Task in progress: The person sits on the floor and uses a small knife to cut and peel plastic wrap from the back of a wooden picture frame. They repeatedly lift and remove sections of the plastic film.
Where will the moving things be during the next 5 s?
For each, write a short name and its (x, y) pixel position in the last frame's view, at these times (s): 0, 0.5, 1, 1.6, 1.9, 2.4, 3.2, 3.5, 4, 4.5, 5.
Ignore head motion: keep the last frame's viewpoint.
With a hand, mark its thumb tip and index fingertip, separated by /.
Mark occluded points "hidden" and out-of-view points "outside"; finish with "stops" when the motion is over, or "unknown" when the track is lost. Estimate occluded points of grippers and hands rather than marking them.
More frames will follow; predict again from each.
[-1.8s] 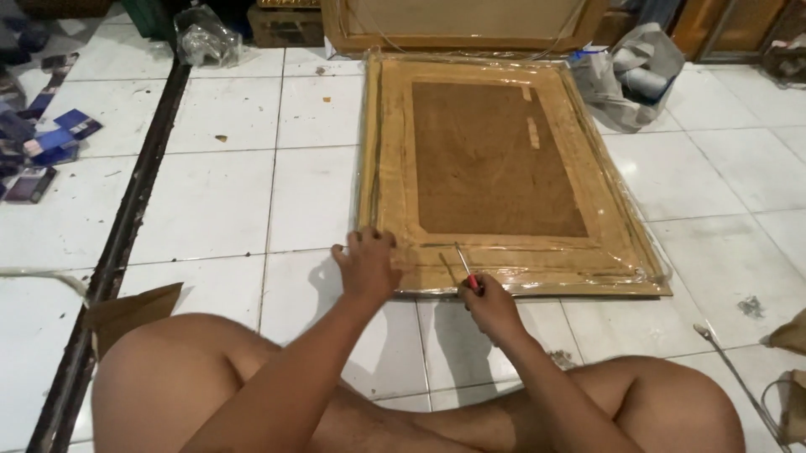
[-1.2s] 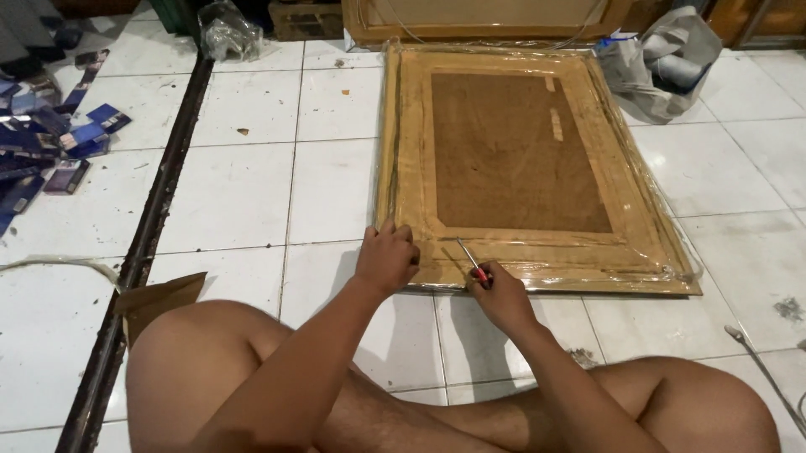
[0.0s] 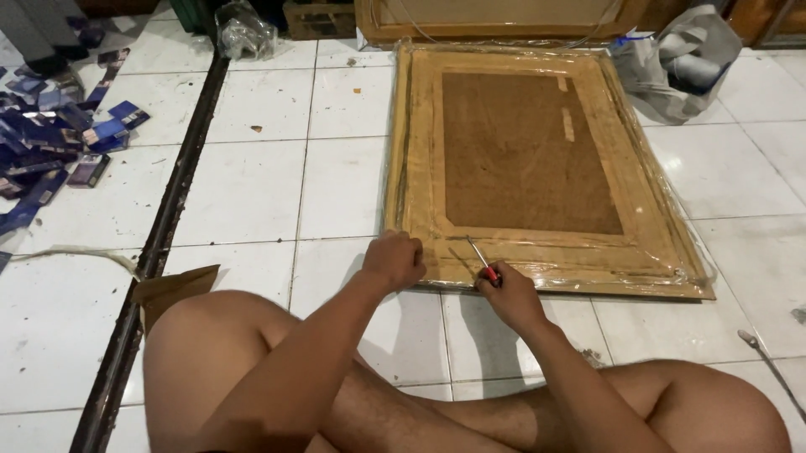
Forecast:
small red-handled knife: (489, 271) (497, 266) (497, 265) (496, 263) (497, 263) (496, 264) (496, 265) (493, 269) (420, 247) (426, 246) (416, 251)
left hand: (418, 264)/(417, 264) (425, 277)/(419, 275) (428, 276)/(425, 272) (410, 263)/(417, 264) (422, 265)/(423, 266) (418, 270)/(415, 271) (422, 274)/(416, 268) (416, 264)/(412, 256) (399, 281)/(380, 271) stops
right hand: (477, 284)/(481, 275) (485, 280)/(488, 275) (482, 278)/(485, 272) (480, 279)/(484, 274) (479, 279)/(483, 274) (479, 278)/(483, 274) (480, 278)/(485, 274) (477, 280)/(482, 275) (420, 267)/(428, 265) stops

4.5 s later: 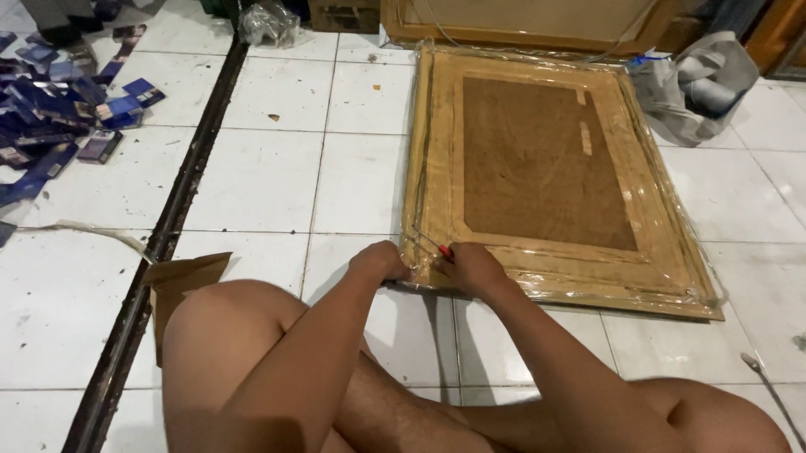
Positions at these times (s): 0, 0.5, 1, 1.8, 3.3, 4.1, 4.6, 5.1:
small red-handled knife: (442, 249) (432, 254) (433, 250) (463, 240) (438, 259) (433, 254) (435, 253) (434, 244)
right hand: (440, 267)/(450, 270) (435, 268)/(445, 271) (426, 272)/(442, 280) (454, 259)/(458, 253) (437, 274)/(446, 274) (431, 270)/(445, 273) (436, 272)/(443, 260) (435, 270)/(440, 254)

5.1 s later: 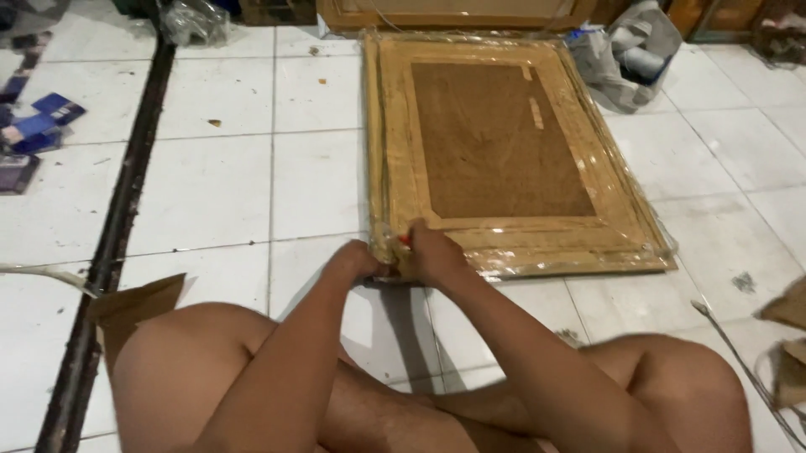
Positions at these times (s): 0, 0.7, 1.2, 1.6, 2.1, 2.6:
small red-handled knife: (403, 239) (413, 244) (407, 251) (467, 199) (485, 251) (487, 248)
left hand: (389, 275)/(373, 267) (397, 281)/(374, 267) (399, 280)/(376, 266) (387, 265)/(377, 247) (415, 259)/(417, 256) (419, 269)/(420, 269)
right hand: (408, 265)/(411, 249) (417, 268)/(426, 262) (410, 265)/(420, 266) (457, 220)/(459, 226) (481, 260)/(484, 261) (480, 261)/(485, 263)

